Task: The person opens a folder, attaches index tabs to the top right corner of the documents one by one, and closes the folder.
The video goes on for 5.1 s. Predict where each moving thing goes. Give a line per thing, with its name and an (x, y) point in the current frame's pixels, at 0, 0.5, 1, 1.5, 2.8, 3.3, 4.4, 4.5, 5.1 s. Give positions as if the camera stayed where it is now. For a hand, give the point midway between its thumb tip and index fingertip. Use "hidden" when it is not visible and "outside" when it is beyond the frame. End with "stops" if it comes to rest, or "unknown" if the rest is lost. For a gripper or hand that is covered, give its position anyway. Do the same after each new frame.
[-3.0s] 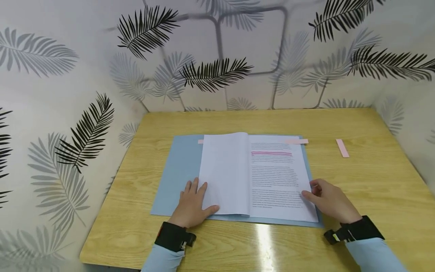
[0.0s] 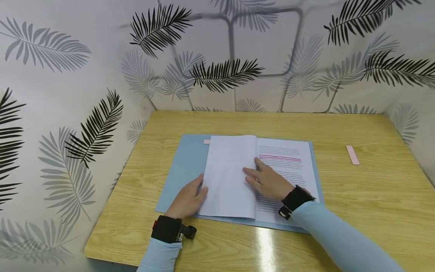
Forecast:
pad of pink index tabs: (353, 155) (353, 155) (353, 155) (353, 155) (353, 153) (355, 153) (268, 167) (265, 165) (260, 166)
left hand: (207, 177) (210, 182) (212, 183) (213, 185) (226, 183) (233, 182) (252, 161) (249, 160) (248, 162)
right hand: (243, 171) (242, 172) (243, 172) (252, 168) (347, 155) (345, 156) (263, 166) stops

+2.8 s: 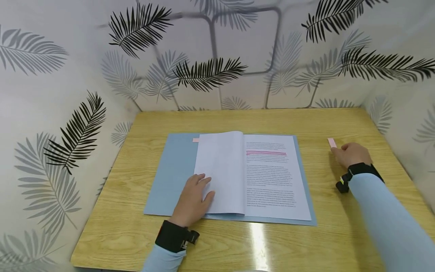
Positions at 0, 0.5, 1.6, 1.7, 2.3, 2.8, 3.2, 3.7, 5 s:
pad of pink index tabs: (334, 146) (335, 146) (253, 163) (249, 162) (244, 162) (247, 170) (249, 171) (248, 171) (251, 168)
left hand: (214, 181) (221, 180) (238, 158) (234, 157) (233, 159) (237, 165) (240, 167) (242, 168) (242, 172)
right hand: (329, 148) (327, 149) (248, 163) (247, 161) (249, 162) (254, 165) (255, 167) stops

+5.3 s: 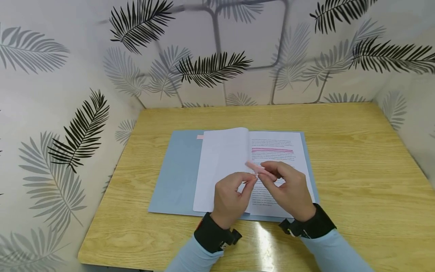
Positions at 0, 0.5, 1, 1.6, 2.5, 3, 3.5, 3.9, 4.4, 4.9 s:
pad of pink index tabs: (259, 169) (264, 170) (268, 167) (291, 159) (346, 145) stops
single pink index tab: (252, 171) (257, 173) (257, 173) (252, 175) (253, 176) (253, 176) (252, 177) (258, 172) (259, 171) (254, 179)
left hand: (254, 175) (254, 177) (251, 179) (245, 180) (245, 180) (245, 180) (245, 180) (249, 176) stops
right hand: (258, 168) (260, 169) (264, 166) (284, 159) (340, 144) (339, 147) (328, 143) (264, 175) (255, 172) (255, 181)

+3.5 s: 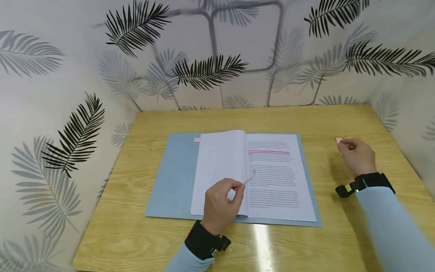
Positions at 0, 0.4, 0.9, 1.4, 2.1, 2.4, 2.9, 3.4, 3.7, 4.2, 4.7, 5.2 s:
single pink index tab: (249, 179) (255, 174) (256, 173) (251, 182) (263, 184) (265, 180) (295, 160) (294, 141) stops
left hand: (242, 182) (246, 178) (251, 179) (248, 178) (256, 180) (258, 176) (265, 183) (262, 202) (262, 202) unknown
right hand: (323, 145) (261, 177) (252, 174) (252, 183) (257, 180) (261, 178) (281, 158) (283, 140) stops

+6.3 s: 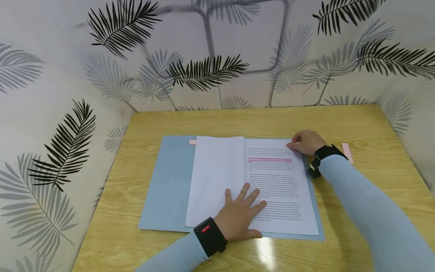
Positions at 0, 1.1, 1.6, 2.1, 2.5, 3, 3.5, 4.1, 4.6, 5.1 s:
right hand: (286, 145) (286, 145) (286, 146) (296, 144) (287, 139) stops

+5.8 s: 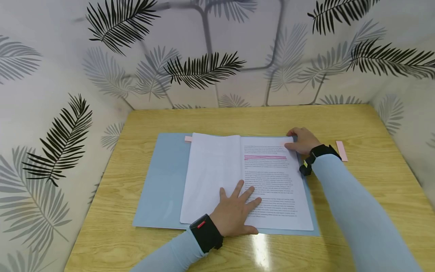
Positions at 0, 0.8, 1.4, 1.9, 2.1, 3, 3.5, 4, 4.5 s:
right hand: (282, 140) (284, 138) (282, 138) (281, 141) (284, 140) (288, 179) (292, 175) (295, 175) (296, 173)

